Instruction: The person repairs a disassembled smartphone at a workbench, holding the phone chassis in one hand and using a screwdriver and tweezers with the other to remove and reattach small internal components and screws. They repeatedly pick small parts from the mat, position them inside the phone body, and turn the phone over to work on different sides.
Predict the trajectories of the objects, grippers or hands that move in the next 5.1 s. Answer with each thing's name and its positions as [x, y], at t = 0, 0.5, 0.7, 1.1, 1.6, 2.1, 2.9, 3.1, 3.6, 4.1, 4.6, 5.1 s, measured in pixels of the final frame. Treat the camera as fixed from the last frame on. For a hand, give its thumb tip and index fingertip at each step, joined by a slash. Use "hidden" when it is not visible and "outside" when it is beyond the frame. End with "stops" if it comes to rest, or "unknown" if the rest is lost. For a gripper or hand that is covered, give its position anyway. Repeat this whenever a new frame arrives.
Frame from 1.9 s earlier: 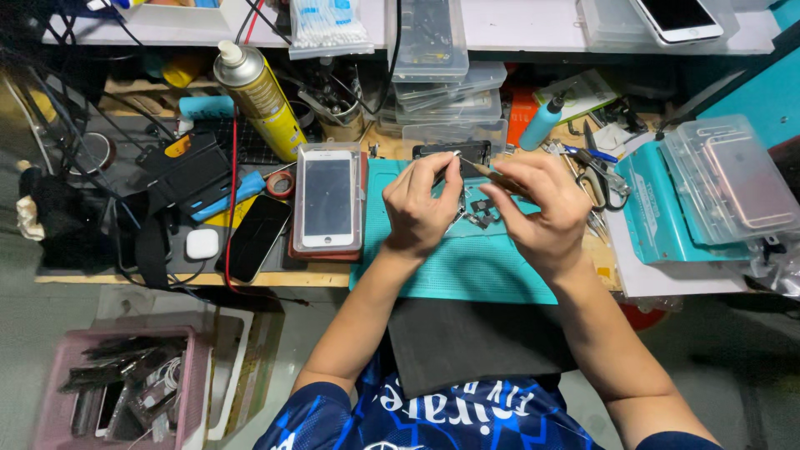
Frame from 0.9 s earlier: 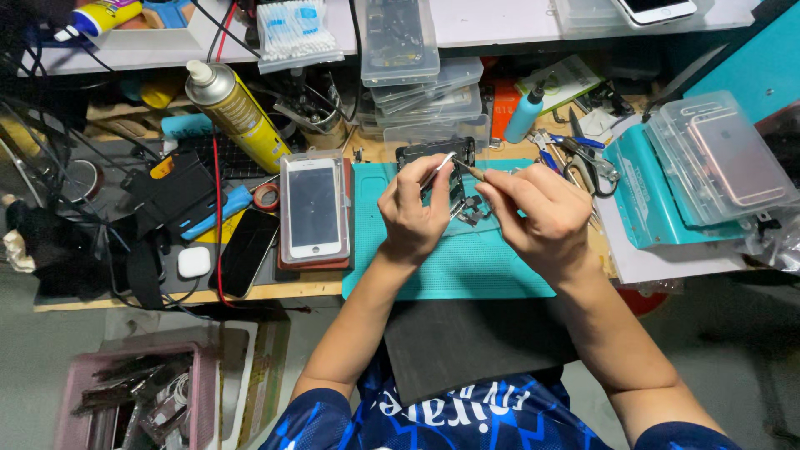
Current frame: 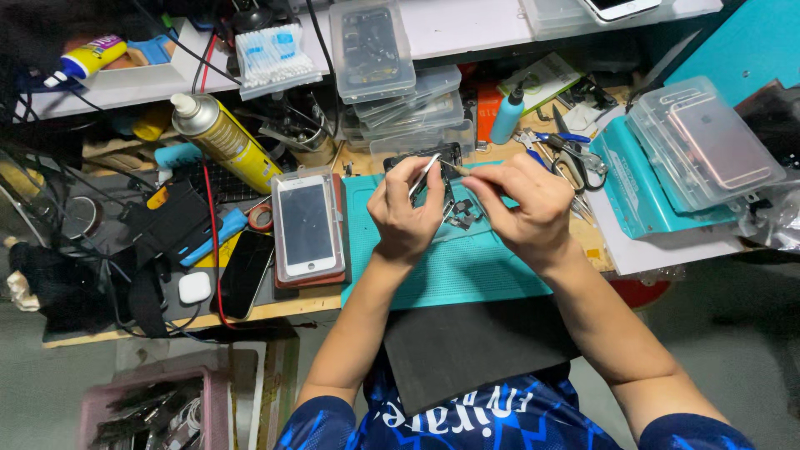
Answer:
open silver phone chassis: [421, 195] [439, 184] [449, 182] [448, 191] [439, 191] [430, 197] [433, 205] [444, 213] [449, 213] [451, 212] [452, 229] [456, 228]
slim brown precision screwdriver: [480, 181] [502, 171] [514, 168] [514, 181] [505, 179] [492, 185] [529, 179] [499, 190] [491, 193] [492, 192] [497, 179] [500, 177]
left hand: [438, 164]/[420, 159] [457, 154]/[440, 148] [467, 152]/[450, 144] [466, 158]/[451, 148] [458, 163]/[445, 152] [447, 169]/[431, 159] [421, 163]/[414, 151] [427, 163]/[429, 157] [428, 163]/[431, 161] [430, 162]/[434, 161] [457, 186]/[455, 183] [461, 189]/[457, 185]
right hand: [471, 178]/[474, 170] [491, 174]/[501, 159] [505, 167]/[511, 155] [498, 182]/[508, 166] [490, 179]/[500, 169] [479, 186]/[487, 175] [500, 171]/[501, 154] [472, 191]/[471, 183] [462, 198]/[467, 202] [466, 195]/[467, 199] [468, 182]/[465, 180] [471, 182]/[471, 180]

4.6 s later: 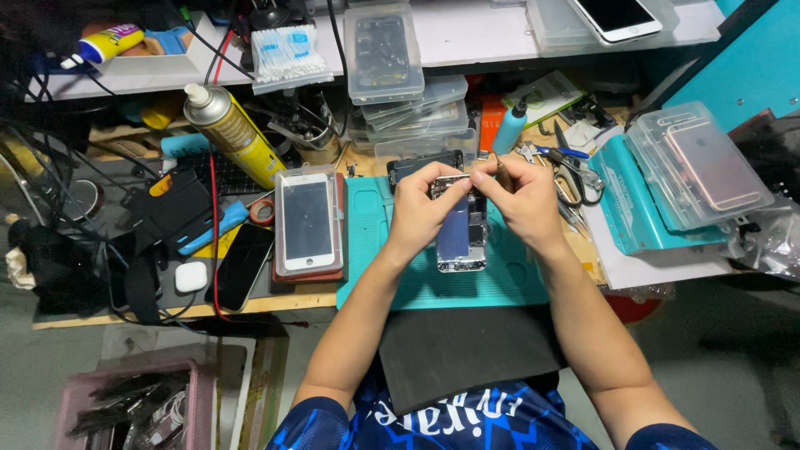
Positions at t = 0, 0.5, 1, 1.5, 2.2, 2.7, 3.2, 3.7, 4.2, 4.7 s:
open silver phone chassis: [459, 224] [462, 223] [449, 189] [469, 182] [392, 115] [396, 120] [411, 130] [401, 124] [462, 186] [443, 192]
slim brown precision screwdriver: [505, 176] [507, 175] [512, 175] [535, 133] [469, 195] [460, 196] [461, 205] [456, 204] [509, 146] [507, 140]
left hand: [465, 181]/[463, 179] [469, 185]/[465, 181] [411, 163]/[412, 151] [428, 200]/[445, 200] [407, 170]/[421, 154] [411, 175]/[427, 161] [418, 180]/[429, 163] [409, 174]/[422, 166] [425, 212]/[440, 205] [407, 198]/[417, 182]
right hand: [476, 178]/[473, 176] [479, 179]/[478, 177] [481, 184]/[485, 187] [503, 135]/[510, 126] [451, 194]/[450, 177] [446, 194]/[441, 180] [441, 199]/[438, 186] [442, 202]/[440, 184] [471, 170]/[484, 143] [463, 160]/[473, 122]

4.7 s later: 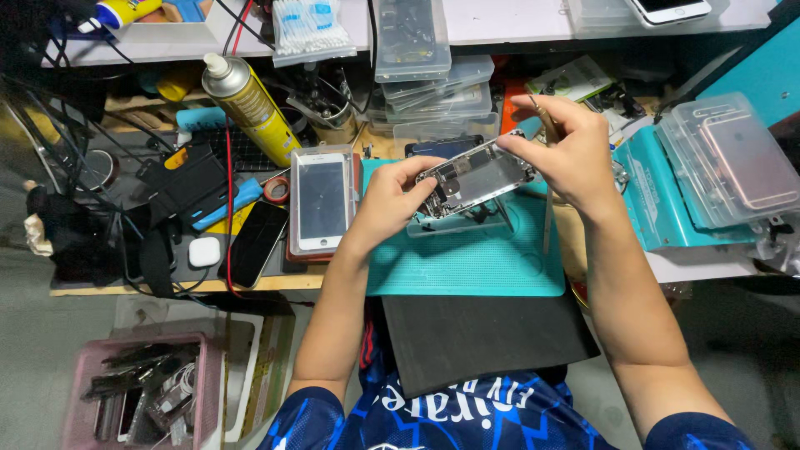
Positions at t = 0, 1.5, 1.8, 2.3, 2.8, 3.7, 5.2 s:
open silver phone chassis: [475, 175] [354, 159] [354, 168] [354, 178] [352, 174] [392, 162] [442, 156]
slim brown precision screwdriver: [548, 122] [475, 186] [470, 187] [465, 192] [456, 187] [488, 179] [517, 165]
left hand: [437, 180]/[448, 163] [364, 155]/[355, 143] [357, 162]/[347, 145] [355, 176]/[354, 153] [359, 173]/[364, 165] [400, 160]/[402, 151] [467, 170]/[459, 152]
right hand: [500, 142]/[513, 103] [458, 191]/[456, 182] [451, 191]/[447, 181] [449, 197]/[445, 187] [439, 193]/[436, 183] [465, 182]/[467, 174] [506, 176]/[507, 158]

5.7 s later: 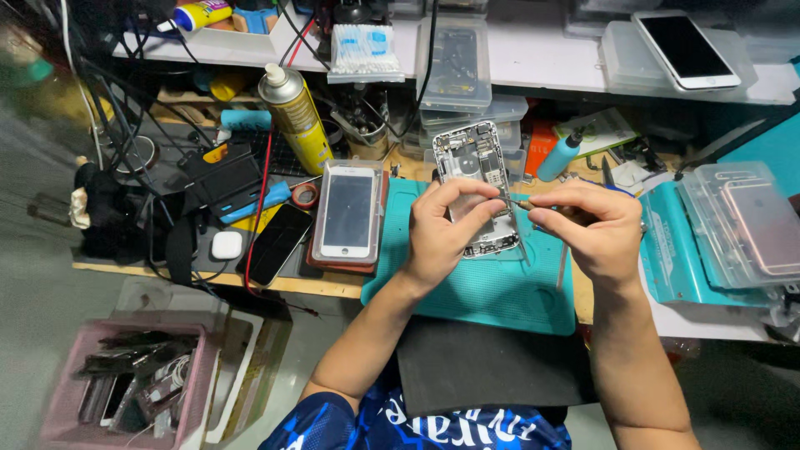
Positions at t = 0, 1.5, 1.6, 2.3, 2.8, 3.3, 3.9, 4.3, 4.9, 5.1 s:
open silver phone chassis: [476, 189] [461, 198] [460, 205] [431, 185] [402, 190] [408, 189] [406, 187] [398, 188] [448, 195] [483, 199]
slim brown precision screwdriver: [548, 207] [554, 206] [553, 205] [547, 201] [522, 210] [517, 205] [479, 217] [457, 226] [530, 188] [552, 190]
left hand: [498, 208]/[492, 193] [454, 218]/[432, 141] [445, 222]/[428, 140] [430, 194]/[418, 158] [405, 195]/[392, 162] [409, 192]/[389, 155] [406, 190]/[387, 154] [399, 192]/[380, 155] [460, 193]/[461, 185] [494, 202]/[493, 199]
right hand: [535, 216]/[536, 201] [541, 209]/[545, 195] [540, 209]/[545, 194] [534, 207]/[525, 194] [503, 210]/[497, 201] [501, 206]/[500, 193] [462, 224]/[455, 214] [447, 235]/[440, 229] [509, 194]/[510, 190] [525, 200]/[528, 196]

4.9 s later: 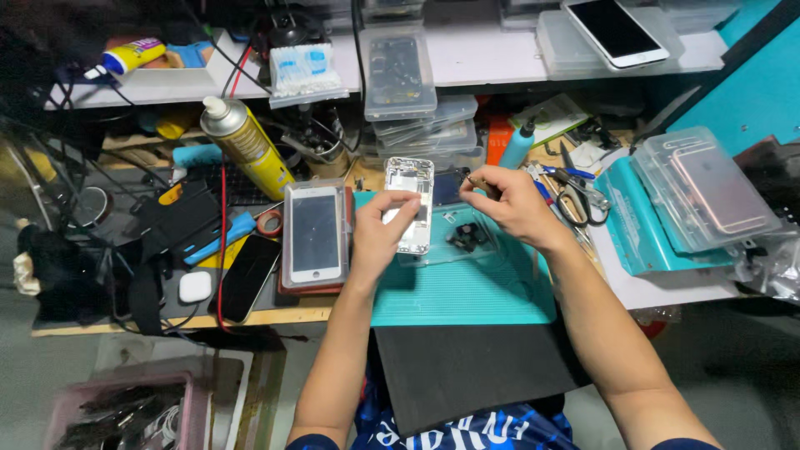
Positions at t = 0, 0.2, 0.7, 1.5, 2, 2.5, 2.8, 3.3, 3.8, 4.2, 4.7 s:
open silver phone chassis: [406, 205] [441, 205] [448, 201] [442, 198] [442, 201] [444, 200] [446, 201] [460, 212] [454, 202] [452, 203] [446, 205]
slim brown precision screwdriver: [485, 188] [506, 186] [507, 193] [509, 191] [508, 191] [510, 192] [503, 197] [503, 208] [504, 201] [511, 200] [512, 204]
left hand: [417, 202]/[418, 194] [452, 207]/[452, 203] [462, 204]/[461, 202] [451, 204]/[454, 201] [453, 208]/[455, 203] [458, 212]/[460, 202] [457, 208]/[461, 204] [467, 221]/[466, 217] [465, 215]/[464, 207] [462, 214]/[461, 208] [458, 217]/[458, 211]
right hand: [465, 196]/[466, 192] [481, 200]/[483, 195] [476, 208]/[479, 199] [478, 205]/[477, 194] [476, 208]/[478, 198] [473, 207]/[479, 200] [473, 211]/[472, 198] [481, 216]/[473, 208] [482, 203]/[485, 198] [487, 208]/[487, 205] [483, 214]/[479, 207]

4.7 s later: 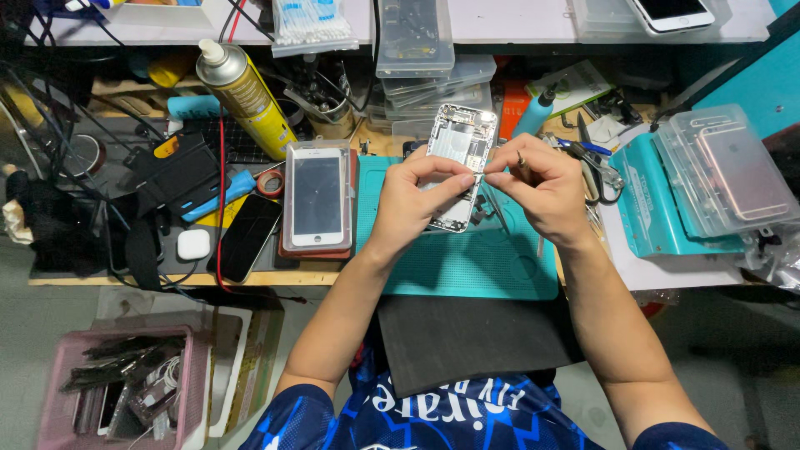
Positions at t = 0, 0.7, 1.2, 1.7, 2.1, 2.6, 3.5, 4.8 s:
open silver phone chassis: [456, 167] [457, 185] [447, 179] [444, 183] [444, 186] [444, 195] [441, 197] [428, 169]
slim brown precision screwdriver: [525, 170] [518, 152] [504, 146] [467, 160] [461, 164] [462, 170] [458, 172] [499, 144]
left hand: [467, 181]/[468, 175] [451, 187]/[447, 135] [426, 181]/[432, 171] [426, 178]/[435, 168] [427, 179]/[435, 168] [432, 172]/[433, 167] [431, 178]/[432, 171] [399, 162]/[405, 171]
right hand: [494, 179]/[491, 172] [496, 159]/[493, 154] [485, 154]/[484, 150] [447, 168]/[452, 155] [449, 168]/[448, 158] [447, 172]/[446, 163] [444, 175]/[443, 163] [472, 141]/[483, 114]

